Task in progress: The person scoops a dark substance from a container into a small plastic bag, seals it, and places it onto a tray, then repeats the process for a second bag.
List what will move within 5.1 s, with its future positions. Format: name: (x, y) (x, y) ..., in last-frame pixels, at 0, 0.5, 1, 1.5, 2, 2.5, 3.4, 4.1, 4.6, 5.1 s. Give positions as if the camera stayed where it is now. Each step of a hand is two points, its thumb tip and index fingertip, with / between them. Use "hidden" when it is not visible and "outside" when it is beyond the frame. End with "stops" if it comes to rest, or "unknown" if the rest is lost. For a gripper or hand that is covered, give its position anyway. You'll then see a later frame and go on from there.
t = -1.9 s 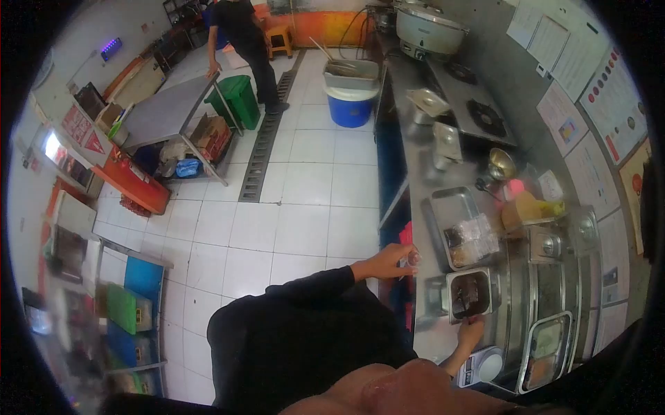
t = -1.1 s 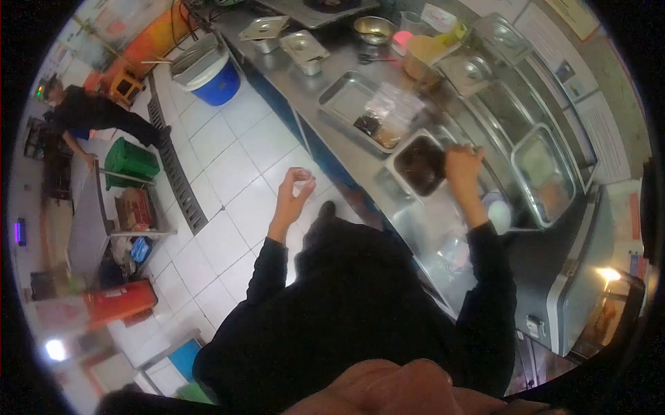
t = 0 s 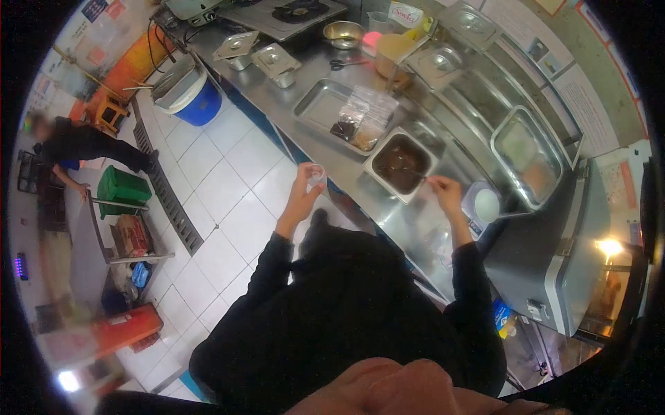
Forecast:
long metal spoon: (412, 173) (419, 168) (434, 155) (440, 141) (440, 141) (436, 141) (427, 139) (423, 139) (425, 134) (412, 174)
small clear plastic bag: (316, 178) (346, 166) (380, 154) (403, 146) (410, 140) (406, 138) (399, 137) (393, 135) (391, 137) (361, 143)
left hand: (324, 184)/(319, 169) (354, 173)/(351, 155) (386, 163)/(381, 146) (415, 155)/(405, 135) (418, 149)/(409, 128) (415, 146)/(406, 126) (407, 144)/(399, 124) (402, 144)/(394, 122) (399, 144)/(391, 129) (372, 146)/(365, 135)
right hand: (429, 179)/(429, 179) (440, 177)/(439, 178) (460, 166)/(459, 168) (471, 155)/(473, 153) (472, 159)/(473, 154) (469, 158)/(470, 152) (458, 153)/(461, 148) (453, 151)/(457, 145) (454, 150)/(457, 148) (427, 173)/(431, 168)

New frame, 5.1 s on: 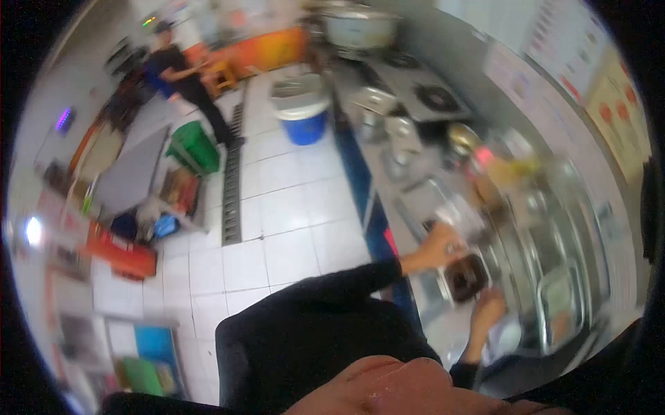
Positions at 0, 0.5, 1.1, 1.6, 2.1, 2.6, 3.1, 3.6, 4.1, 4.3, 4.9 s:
small clear plastic bag: (455, 249) (410, 245) (387, 244) (385, 237) (392, 235) (400, 231) (402, 234) (382, 204) (365, 168) (379, 159) (433, 179)
left hand: (462, 256)/(461, 245) (407, 240)/(411, 232) (384, 237)/(391, 231) (381, 223)/(387, 218) (392, 226)/(387, 226) (397, 220)/(399, 221) (405, 230)/(402, 230) (379, 193)/(372, 198) (368, 163)/(368, 162) (371, 167)/(379, 158) (339, 206)/(344, 203)
right hand: (484, 293)/(488, 290) (419, 243)/(412, 238) (396, 245)/(395, 244) (393, 244)/(396, 242) (403, 238)/(403, 238) (419, 235)/(417, 241) (414, 233)/(411, 233) (406, 206)/(404, 207) (376, 165)/(376, 168) (390, 154)/(392, 157) (441, 178)/(441, 178)

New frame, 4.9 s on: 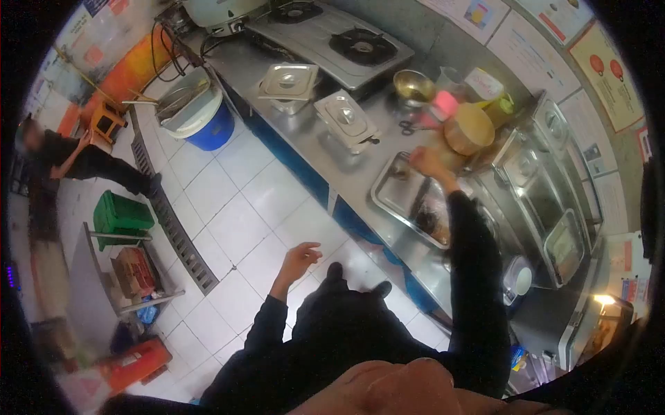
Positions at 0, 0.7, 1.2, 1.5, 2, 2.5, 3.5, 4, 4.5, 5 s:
small clear plastic bag: hidden hidden hidden (491, 313) (508, 284) (461, 284) (455, 277) (430, 280) (425, 292) (392, 266)
left hand: (316, 255)/(318, 246) (312, 257)/(315, 248) (363, 252)/(368, 245) (410, 261)/(412, 255) (480, 288)/(483, 282) (456, 288)/(451, 282) (451, 280)/(447, 280) (422, 279)/(421, 278) (419, 293)/(419, 294) (379, 265)/(379, 263)
right hand: (414, 159)/(414, 158) (424, 141)/(426, 140) (557, 301)/(548, 298) (490, 314)/(490, 315) (518, 291)/(510, 286) (465, 288)/(468, 282) (454, 269)/(459, 266) (440, 270)/(433, 269) (439, 278)/(444, 285) (401, 261)/(407, 265)

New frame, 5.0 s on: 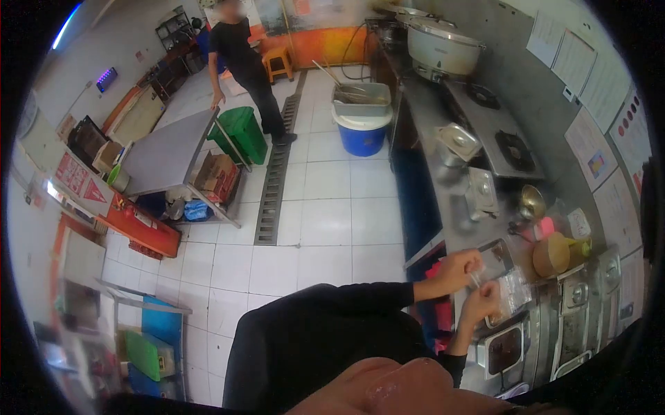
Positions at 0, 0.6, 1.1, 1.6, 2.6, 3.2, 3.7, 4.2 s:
long metal spoon: (502, 375) (502, 375) (498, 371) (511, 357) (504, 363) (541, 369) (549, 374) (549, 377)
small clear plastic bag: (477, 280) (477, 298) (481, 309) (473, 338) (488, 344) (521, 356) (533, 359) (534, 362)
left hand: (473, 271)/(476, 267) (470, 313)/(485, 293) (484, 324)/(487, 308) (478, 349)/(481, 333) (489, 354)/(493, 341) (520, 365)/(523, 352) (533, 370)/(536, 353) (533, 372)/(539, 357)
right hand: (480, 285)/(484, 289) (481, 294)/(481, 307) (495, 371)/(506, 369) (514, 367)/(515, 366) (510, 373)/(510, 370) (547, 384)/(547, 382) (553, 392)/(556, 388) (553, 395)/(559, 390)

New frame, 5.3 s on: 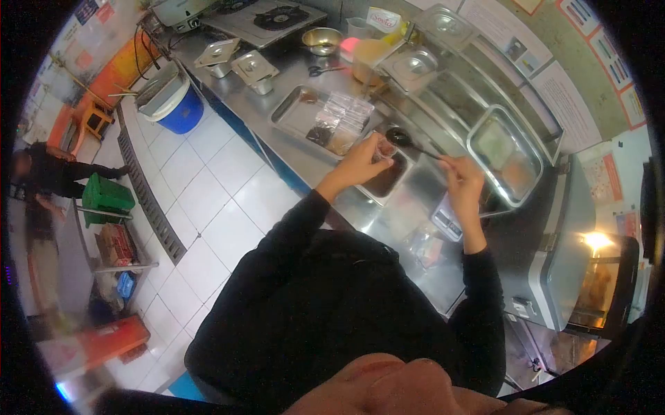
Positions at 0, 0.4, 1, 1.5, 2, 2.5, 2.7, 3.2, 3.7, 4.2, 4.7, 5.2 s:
long metal spoon: (418, 148) (396, 179) (395, 193) (395, 193) (395, 193) (395, 193) (395, 193) (395, 193) (395, 193) (395, 193) hidden hidden
small clear plastic bag: (383, 150) (360, 151) (345, 159) (322, 164) (287, 157) (301, 172) (302, 166) (301, 168) (317, 186) (317, 195) (248, 150) (229, 116)
left hand: (393, 163)/(384, 138) (366, 157)/(360, 140) (333, 155)/(343, 149) (314, 159)/(319, 146) (283, 147)/(290, 132) (304, 150)/(300, 149) (299, 154)/(290, 154) (285, 160)/(286, 162) (311, 183)/(310, 180) (312, 192)/(309, 192) (234, 143)/(230, 151) (228, 126)/(231, 115)
right hand: (444, 165)/(444, 158) (412, 180)/(412, 176) (358, 161)/(351, 160) (330, 169)/(334, 162) (346, 237)/(343, 225) (308, 169)/(308, 163) (309, 162)/(311, 158) (324, 160)/(323, 165) (321, 179)/(322, 177) (331, 184)/(329, 186) (272, 133)/(272, 138) (229, 105)/(233, 104)

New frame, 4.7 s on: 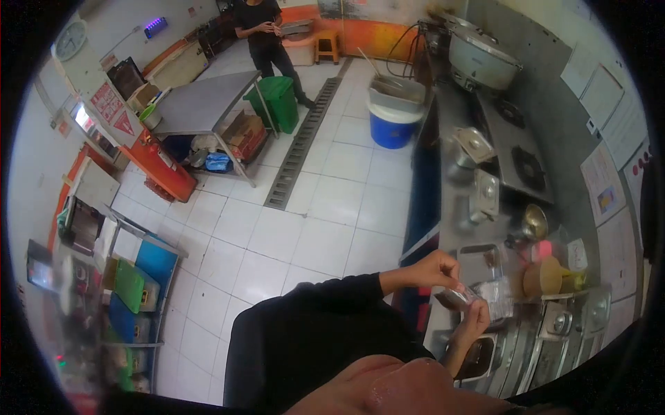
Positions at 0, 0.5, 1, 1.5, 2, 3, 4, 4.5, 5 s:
small clear plastic bag: (456, 297) (464, 244) (462, 233) (506, 251) (505, 252) (493, 271) (495, 252) stops
left hand: (460, 289)/(451, 287) (457, 251)/(465, 244) (453, 237)/(458, 238) (401, 249)/(402, 257) (364, 260)/(357, 258) (348, 258)/(345, 255) (337, 267)/(333, 269) (354, 255)/(352, 256) (342, 259)/(338, 260)
right hand: (476, 304)/(470, 301) (473, 239)/(474, 239) (474, 227)/(475, 230) (513, 250)/(511, 254) (512, 250)/(512, 251) (504, 266)/(505, 267) (500, 249)/(502, 249) (504, 245)/(506, 243) (506, 247)/(511, 238)

